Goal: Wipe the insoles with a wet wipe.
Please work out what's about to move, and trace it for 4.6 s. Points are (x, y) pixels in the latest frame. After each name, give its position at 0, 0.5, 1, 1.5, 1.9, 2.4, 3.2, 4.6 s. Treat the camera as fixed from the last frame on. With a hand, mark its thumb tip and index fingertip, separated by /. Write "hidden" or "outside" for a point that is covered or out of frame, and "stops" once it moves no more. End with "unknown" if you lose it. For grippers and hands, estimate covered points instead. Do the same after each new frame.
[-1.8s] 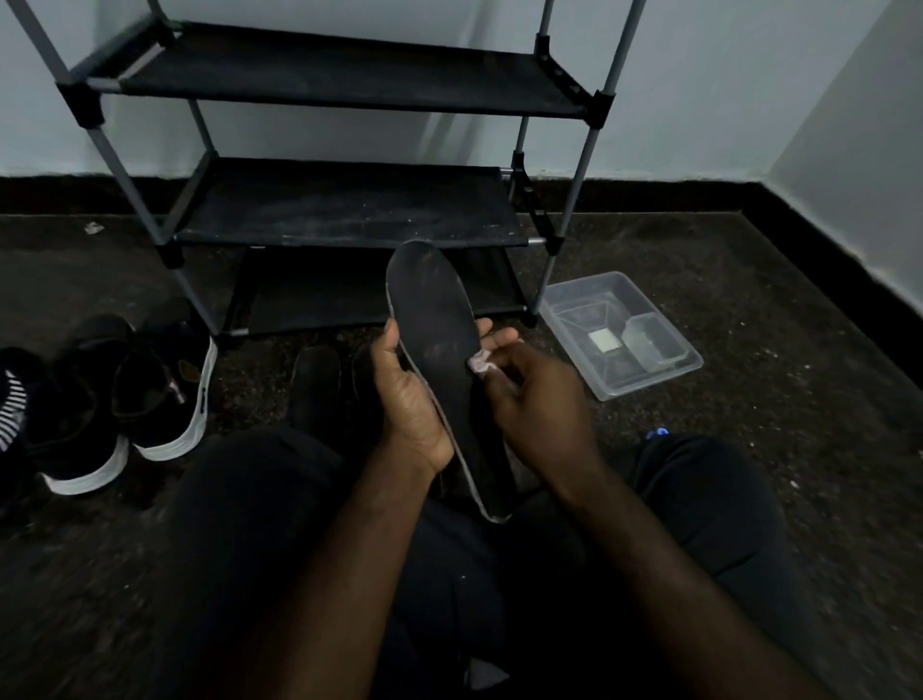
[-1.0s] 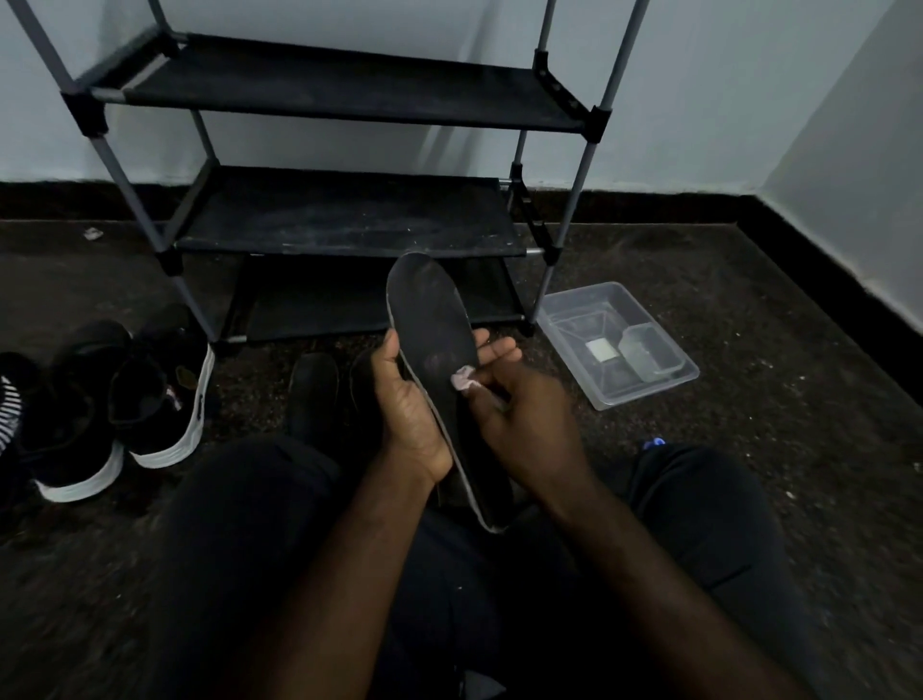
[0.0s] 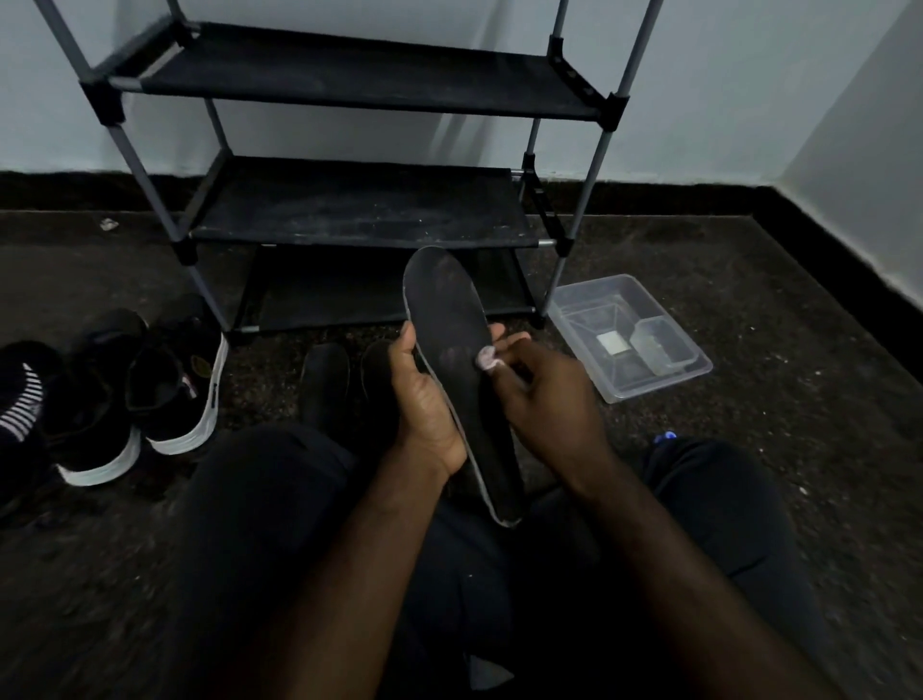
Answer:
crumpled wet wipe: (487, 358) (500, 361) (464, 380) (463, 376) (457, 383) (486, 351) (492, 360) (478, 378)
right hand: (487, 357)/(489, 366) (499, 364)/(501, 365) (471, 383)/(470, 390) (462, 374)/(468, 389) (459, 381)/(468, 398) (486, 347)/(492, 361) (488, 357)/(494, 370) (475, 371)/(485, 391)

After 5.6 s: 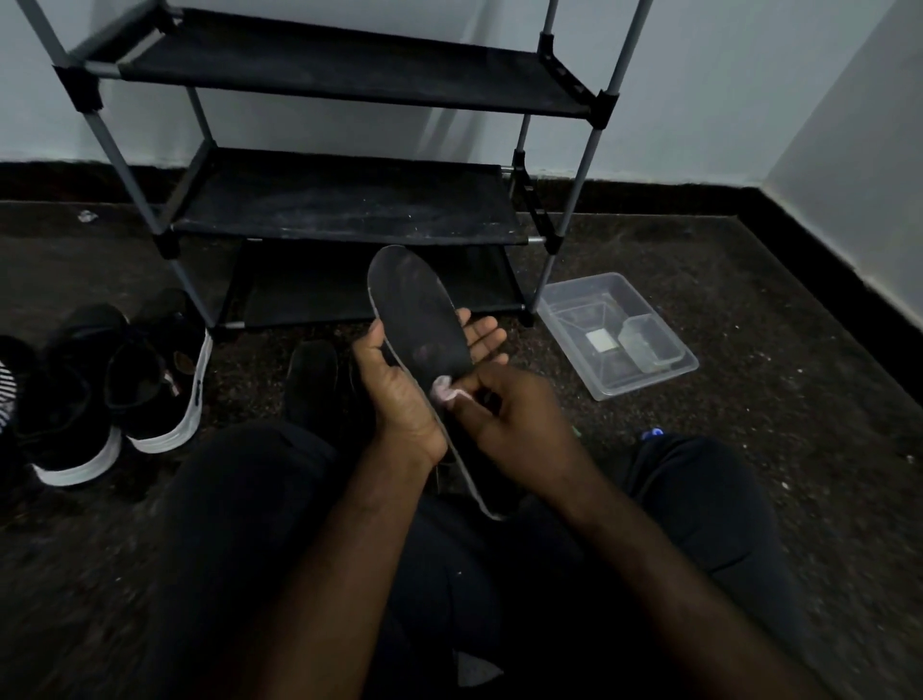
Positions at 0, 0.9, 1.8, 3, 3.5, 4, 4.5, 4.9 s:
black insole: (436, 371) (443, 377) (443, 361) (451, 385) (450, 392) (458, 393) (450, 394) (448, 387)
crumpled wet wipe: (444, 391) (467, 365) (436, 375) (451, 358) (445, 357) (477, 344) (441, 358) (427, 368)
left hand: (392, 316)/(481, 317) (399, 317)/(484, 321) (404, 321)/(484, 329) (419, 328)/(484, 322) (410, 329)/(479, 321) (413, 317)/(486, 327) (398, 314)/(480, 326) (400, 313)/(480, 328)
right hand: (447, 386)/(452, 404) (466, 361)/(467, 373) (438, 374)/(437, 380) (453, 362)/(453, 362) (448, 354)/(450, 366) (473, 342)/(476, 347) (442, 360)/(442, 365) (430, 371)/(428, 376)

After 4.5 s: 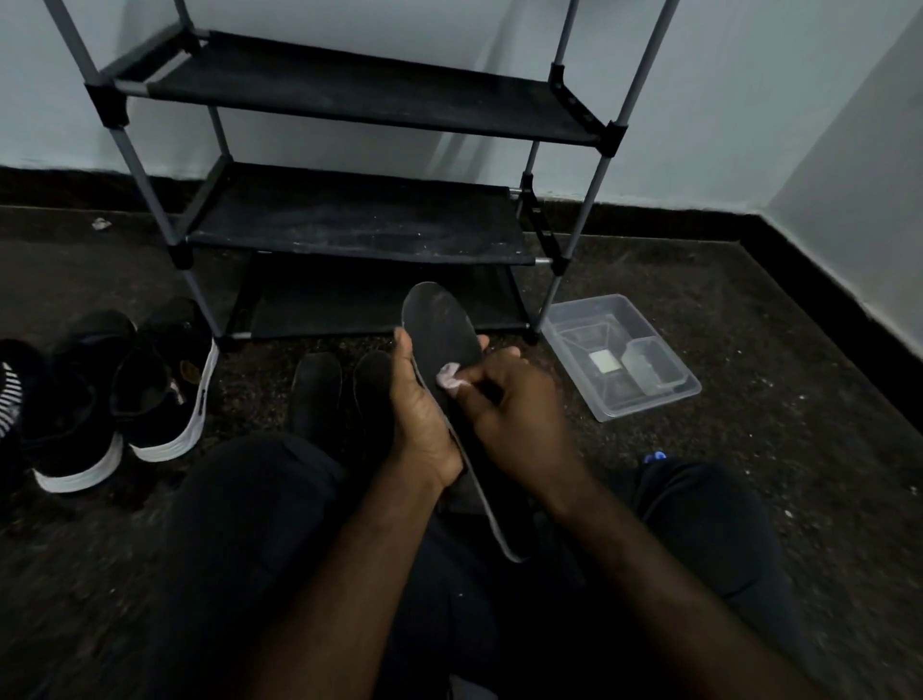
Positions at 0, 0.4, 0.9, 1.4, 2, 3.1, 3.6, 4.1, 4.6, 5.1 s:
black insole: (457, 413) (456, 405) (454, 411) (471, 423) (468, 430) (479, 439) (468, 433) (474, 442) (461, 432) (481, 453)
crumpled wet wipe: (450, 377) (436, 387) (440, 393) (472, 371) (459, 391) (476, 369) (490, 406) (459, 376) (438, 391) (464, 376)
left hand: (409, 332)/(488, 346) (411, 331)/(488, 348) (411, 333)/(488, 347) (425, 337)/(496, 351) (422, 341)/(492, 350) (430, 352)/(488, 354) (424, 341)/(491, 347) (440, 351)/(489, 336) (414, 330)/(480, 334) (433, 340)/(493, 349)
right hand: (451, 379)/(450, 384) (439, 390)/(436, 394) (442, 394)/(444, 403) (471, 369)/(473, 379) (459, 392)/(458, 399) (474, 370)/(478, 374) (487, 392)/(469, 384) (463, 386)/(457, 382) (442, 400)/(436, 404) (466, 376)/(464, 380)

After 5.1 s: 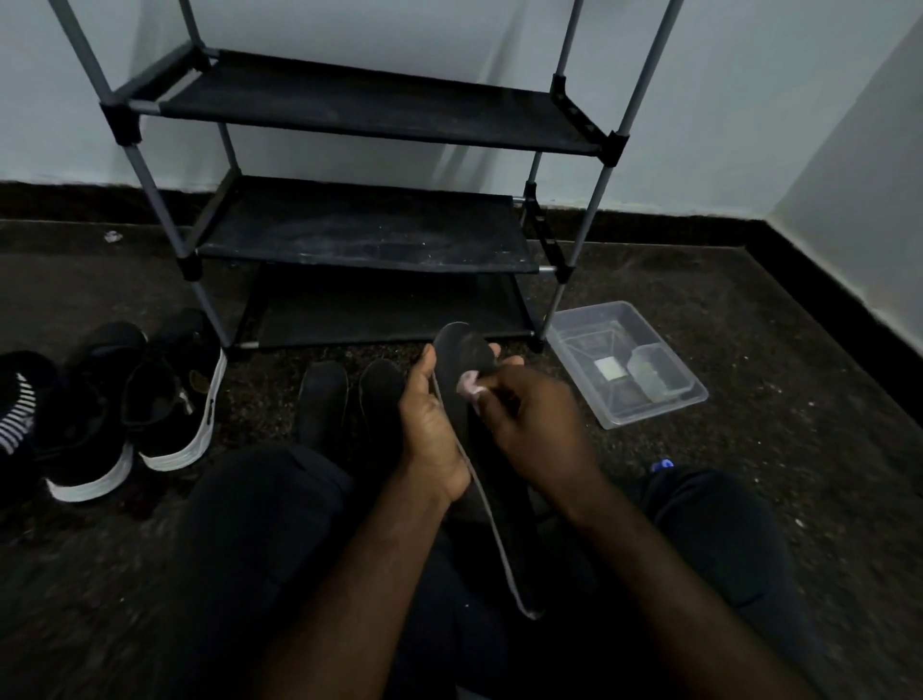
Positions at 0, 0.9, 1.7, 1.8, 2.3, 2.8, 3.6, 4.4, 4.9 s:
black insole: (486, 462) (486, 462) (488, 460) (474, 468) (484, 467) (495, 469) (495, 478) (496, 480) (472, 474)
crumpled wet wipe: (469, 385) (484, 380) (482, 366) (438, 389) (445, 370) (464, 347) (435, 370) (441, 367) (443, 424)
left hand: (438, 350)/(497, 358) (431, 344)/(488, 362) (427, 347)/(492, 351) (420, 347)/(483, 341) (424, 347)/(480, 335) (435, 347)/(476, 332) (431, 348)/(477, 331) (394, 342)/(477, 336) (362, 338)/(462, 314)
right hand: (470, 385)/(469, 389) (481, 377)/(481, 378) (482, 368)/(482, 371) (448, 394)/(441, 392) (448, 371)/(445, 371) (468, 348)/(465, 347) (441, 369)/(434, 369) (449, 363)/(434, 356) (447, 424)/(435, 418)

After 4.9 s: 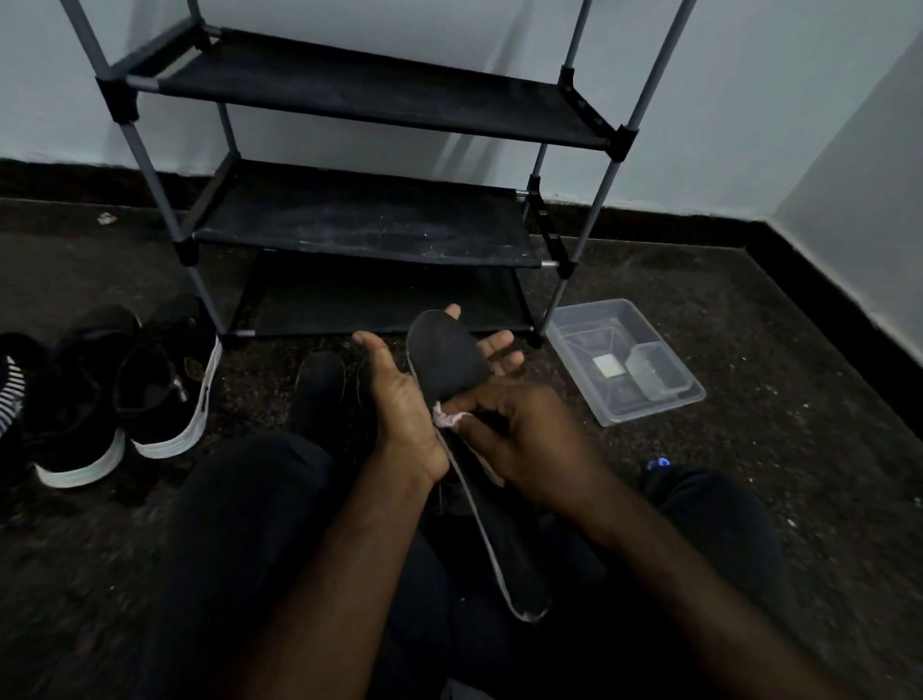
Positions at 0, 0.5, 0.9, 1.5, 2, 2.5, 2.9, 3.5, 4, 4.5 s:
black insole: (473, 469) (476, 467) (481, 463) (482, 464) (473, 464) (485, 468) (487, 465) (479, 473) (471, 463) (449, 457)
crumpled wet wipe: (446, 417) (437, 374) (444, 353) (468, 358) (443, 341) (456, 360) (459, 336) (433, 363) (445, 370) (434, 392)
left hand: (365, 328)/(466, 307) (392, 327)/(469, 316) (395, 325)/(467, 314) (412, 327)/(471, 323) (409, 330)/(467, 327) (420, 333)/(476, 331) (418, 331)/(484, 333) (408, 334)/(476, 334) (403, 324)/(468, 326) (395, 321)/(456, 322)
right hand: (449, 417)/(438, 411) (447, 379)/(433, 374) (451, 356)/(442, 352) (468, 356)/(471, 367) (443, 339)/(444, 346) (459, 360)/(455, 365) (461, 334)/(460, 340) (437, 364)/(428, 364) (456, 369)/(444, 368) (441, 393)/(431, 395)

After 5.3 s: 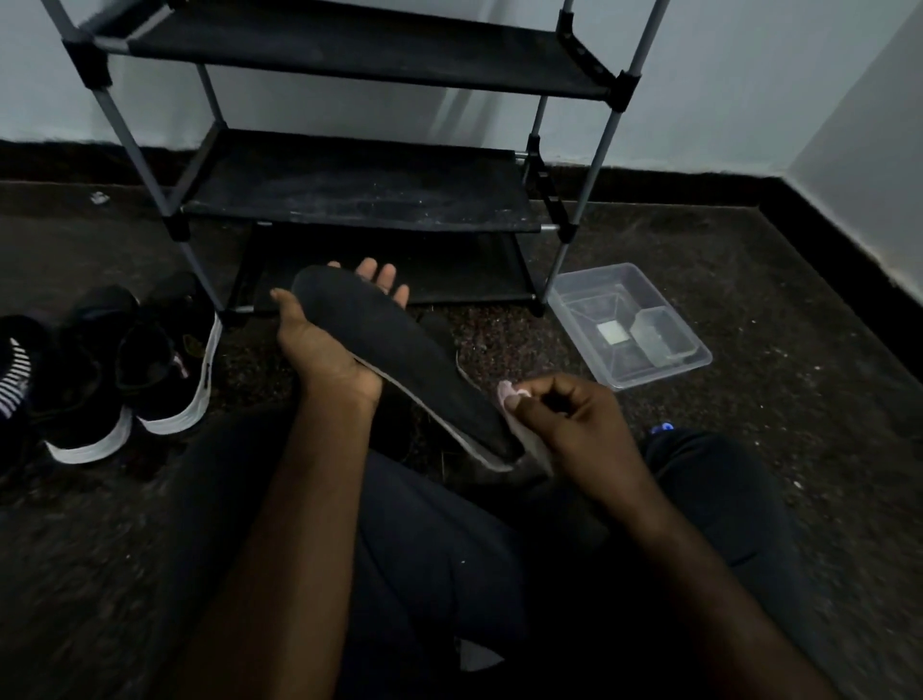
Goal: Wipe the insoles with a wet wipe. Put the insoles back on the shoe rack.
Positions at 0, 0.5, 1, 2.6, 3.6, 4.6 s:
black insole: (407, 361) (436, 329) (426, 334) (495, 371) stops
crumpled wet wipe: (511, 395) (490, 373) (462, 434) (531, 364) (668, 331) (636, 329)
left hand: (284, 294)/(349, 262) (404, 294)/(493, 333) (376, 301)/(464, 310) (498, 377)/(476, 359) (591, 355)/(588, 344) (310, 392)/(287, 397)
right hand: (508, 391)/(510, 405) (488, 372)/(489, 380) (474, 434)/(458, 429) (525, 372)/(523, 367) (676, 335)/(676, 325) (376, 408)/(402, 386)

